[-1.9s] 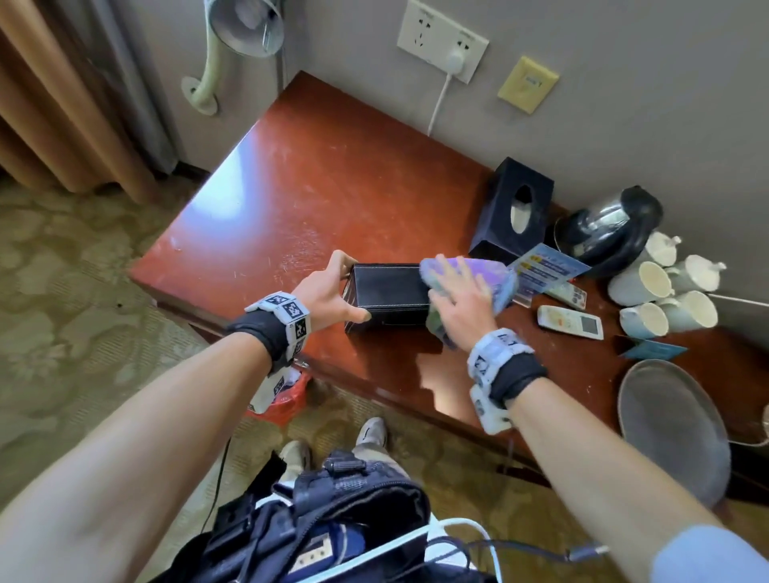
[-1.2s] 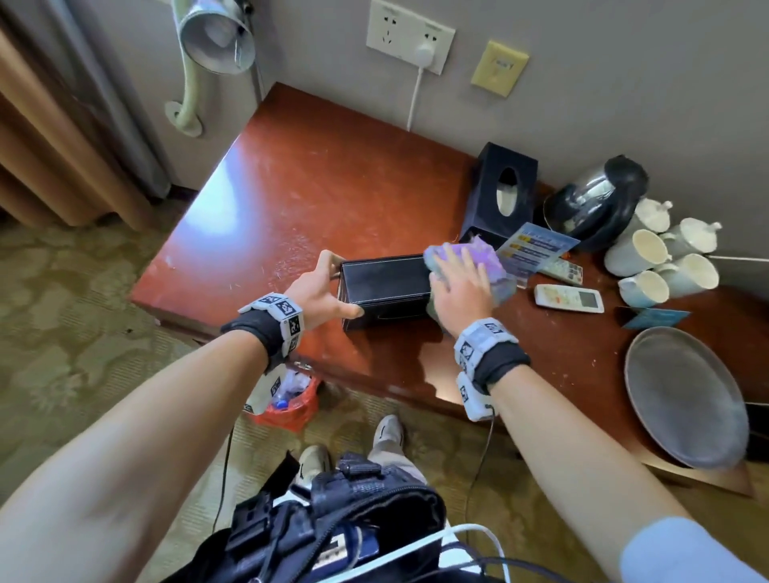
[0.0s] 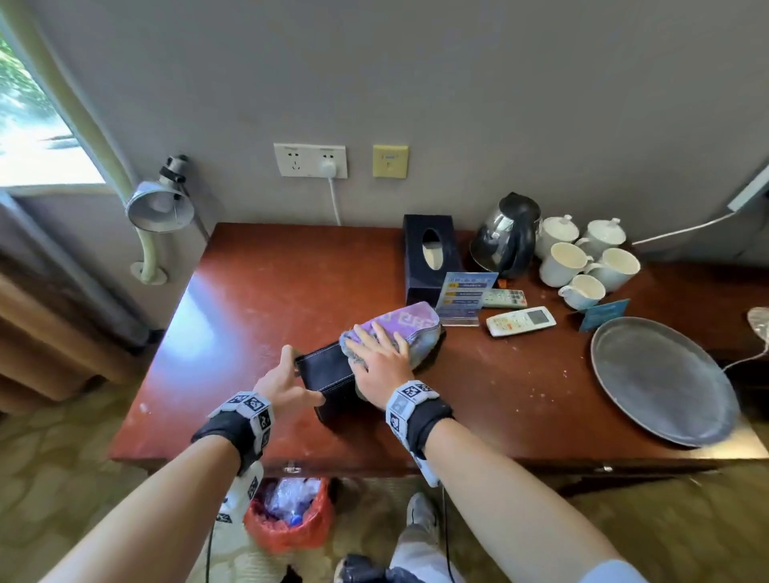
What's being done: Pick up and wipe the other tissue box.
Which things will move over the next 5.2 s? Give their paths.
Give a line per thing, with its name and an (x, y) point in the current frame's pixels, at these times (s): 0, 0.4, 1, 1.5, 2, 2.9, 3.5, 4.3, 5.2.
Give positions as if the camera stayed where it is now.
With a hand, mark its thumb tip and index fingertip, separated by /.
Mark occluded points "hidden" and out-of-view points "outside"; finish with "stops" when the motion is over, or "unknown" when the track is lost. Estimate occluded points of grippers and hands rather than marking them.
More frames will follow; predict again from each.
black leather tissue box: (351, 370) (357, 366) (351, 368) (356, 365) (364, 363) (390, 310) (359, 312) (340, 328) (343, 352)
purple and green cleaning cloth: (396, 333) (415, 337) (397, 336) (417, 334) (430, 334) (462, 332) (402, 281) (368, 292) (351, 277)
left hand: (323, 399)/(297, 366) (325, 400)/(302, 363) (324, 397)/(304, 356) (325, 397)/(301, 358) (328, 396)/(301, 362) (389, 318)/(362, 275) (350, 320)/(316, 285) (338, 339)/(314, 303) (343, 341)/(316, 298)
right hand: (351, 358)/(342, 342) (394, 325)/(396, 308) (357, 351)/(343, 338) (402, 334)/(396, 310) (418, 336)/(412, 329) (472, 299)/(463, 309) (412, 238)/(404, 249) (355, 273)/(345, 260) (317, 312)/(306, 297)

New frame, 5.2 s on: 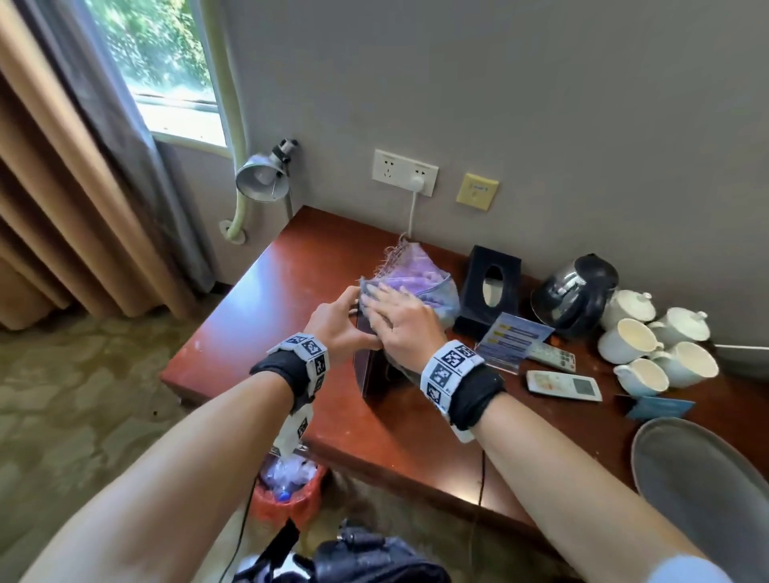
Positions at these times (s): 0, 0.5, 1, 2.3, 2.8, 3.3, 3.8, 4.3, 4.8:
black leather tissue box: (382, 355) (379, 358) (382, 352) (396, 337) (391, 336) (369, 340) (360, 346) (361, 352) (395, 342)
purple and green cleaning cloth: (411, 288) (412, 303) (417, 304) (441, 327) (425, 330) (454, 354) (429, 401) (447, 411) (479, 395)
left hand: (385, 344)/(373, 298) (384, 345)/(370, 303) (387, 345)/(369, 300) (395, 345)/(370, 301) (394, 342)/(369, 304) (332, 324)/(308, 310) (321, 335)/(308, 331) (400, 417)/(380, 362) (431, 376)/(410, 338)
right hand: (371, 310)/(365, 294) (372, 311)/(364, 295) (384, 317)/(375, 303) (430, 288)/(423, 278) (425, 286)/(418, 278) (462, 314)/(453, 329) (440, 360)/(438, 381) (459, 371)/(465, 395) (491, 348)/(478, 361)

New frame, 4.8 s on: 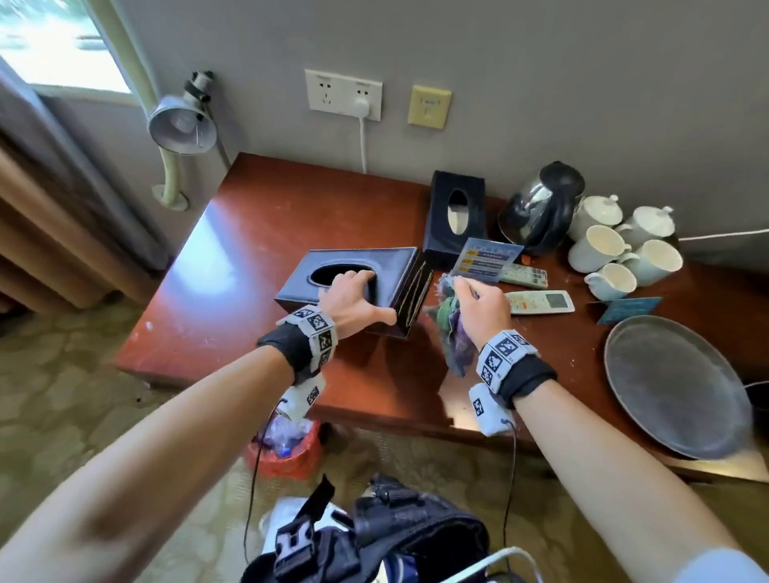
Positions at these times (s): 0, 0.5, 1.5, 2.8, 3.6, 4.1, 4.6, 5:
black leather tissue box: (358, 286) (399, 277) (362, 270) (343, 285) (348, 287) (350, 280) (345, 282) (372, 287)
purple and green cleaning cloth: (453, 326) (463, 248) (392, 242) (372, 249) (375, 227) (380, 215) (387, 224) (408, 261)
left hand: (400, 315)/(375, 280) (382, 262)/(391, 262) (351, 269)/(325, 218) (347, 269)/(330, 232) (350, 273)/(329, 234) (359, 278)/(330, 242) (360, 276)/(330, 239) (379, 288)/(355, 260)
right hand: (460, 276)/(448, 292) (483, 186)/(469, 189) (380, 200)/(384, 196) (353, 247)/(337, 230) (342, 257)/(329, 236) (352, 233)/(341, 214) (357, 234)/(349, 212) (406, 219)/(403, 204)

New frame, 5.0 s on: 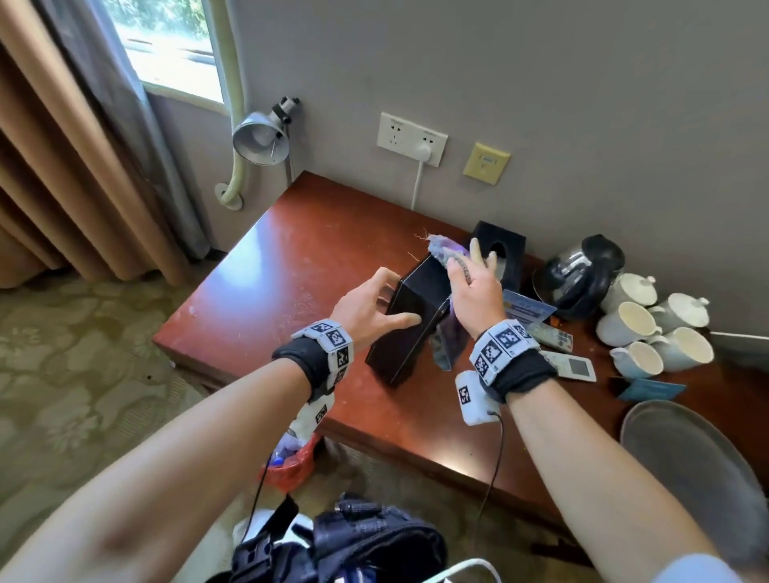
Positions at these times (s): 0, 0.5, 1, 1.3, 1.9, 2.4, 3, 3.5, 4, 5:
black leather tissue box: (411, 317) (454, 337) (485, 359) (479, 371) (432, 376) (421, 371) stops
purple and green cleaning cloth: (448, 301) (495, 322) (553, 390) (557, 419) (494, 376) (468, 374) (479, 381) (417, 375) (458, 394) (429, 359)
left hand: (418, 320)/(400, 290) (452, 365)/(446, 278) (435, 400)/(467, 317) (430, 404)/(466, 327) (402, 407)/(422, 333) (372, 392)/(379, 320) (374, 393)/(376, 321) (355, 399)/(371, 325) (355, 403)/(371, 327) (359, 401)/(362, 312)
right hand: (455, 262)/(453, 247) (510, 301)/(496, 306) (551, 361)/(549, 362) (557, 390)/(555, 387) (494, 360)/(495, 353) (422, 351)/(430, 346) (487, 374)/(488, 355) (386, 392)/(388, 379) (431, 409)/(430, 392) (386, 345)/(381, 331)

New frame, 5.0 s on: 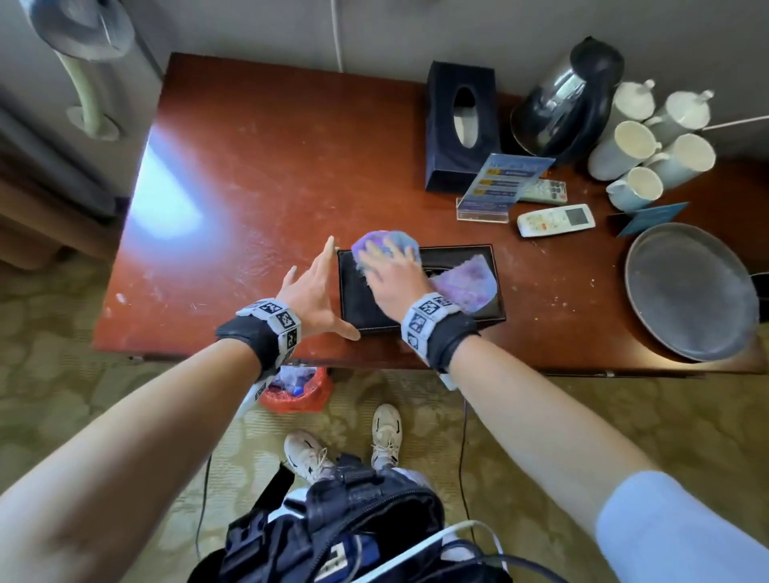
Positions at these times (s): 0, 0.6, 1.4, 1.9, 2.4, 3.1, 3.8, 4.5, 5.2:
black leather tissue box: (419, 287) (416, 290) (406, 280) (359, 273) (360, 270) (359, 271) (359, 254) (376, 192) (386, 148)
purple and green cleaning cloth: (423, 267) (459, 266) (492, 234) (422, 233) (415, 238) (428, 268) (449, 256) (427, 234) (423, 205)
left hand: (360, 337)/(328, 237) (359, 338)/(346, 244) (386, 333)/(381, 244) (371, 338)/(330, 257) (373, 333)/(328, 256) (358, 361)/(356, 266) (370, 333)/(348, 251) (381, 263)/(363, 187) (397, 205)/(374, 140)
right hand: (370, 267)/(358, 252) (457, 257)/(444, 241) (518, 192)/(507, 182) (413, 258)/(401, 247) (401, 259)/(394, 236) (437, 258)/(429, 235) (457, 239)/(447, 218) (429, 206)/(423, 189) (428, 176)/(429, 161)

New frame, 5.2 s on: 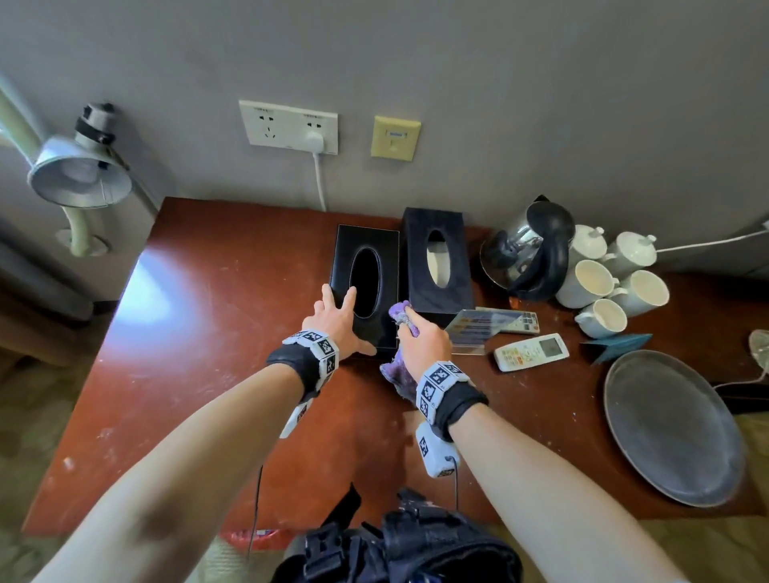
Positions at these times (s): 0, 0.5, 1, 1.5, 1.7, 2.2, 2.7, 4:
black leather tissue box: (364, 284) (367, 261) (367, 258) (365, 265) stops
purple and green cleaning cloth: (400, 350) (403, 344) (404, 345) (453, 386) (500, 414) (638, 490) (670, 425) (675, 422)
left hand: (374, 350)/(351, 285) (376, 320)/(355, 260) (387, 325)/(383, 272) (441, 351)/(444, 355) (498, 370)/(502, 378) (644, 459)/(641, 462) (666, 421)/(656, 414) (672, 419)/(660, 396)
right hand: (404, 324)/(405, 306) (409, 317)/(409, 301) (412, 318)/(404, 310) (477, 346)/(458, 343) (535, 381)/(515, 369) (692, 442)/(651, 424) (707, 389)/(671, 382) (680, 416)/(677, 399)

